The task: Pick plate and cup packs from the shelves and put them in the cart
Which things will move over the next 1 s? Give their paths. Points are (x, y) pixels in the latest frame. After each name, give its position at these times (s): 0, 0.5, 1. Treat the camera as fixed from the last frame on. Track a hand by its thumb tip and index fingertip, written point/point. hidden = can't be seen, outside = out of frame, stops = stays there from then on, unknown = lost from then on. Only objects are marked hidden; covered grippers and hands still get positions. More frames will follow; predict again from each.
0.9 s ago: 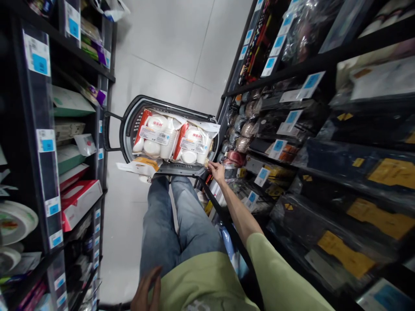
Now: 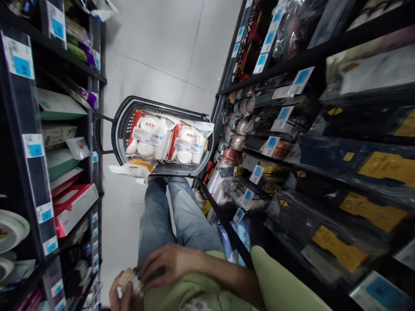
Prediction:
small toothpick jar with gold lid: (129, 282) (131, 279) (94, 262)
left hand: (135, 280)/(124, 274) (143, 272)/(136, 266) (112, 254)/(100, 267)
right hand: (144, 294)/(144, 289) (211, 158)/(211, 153) (204, 155)/(207, 144)

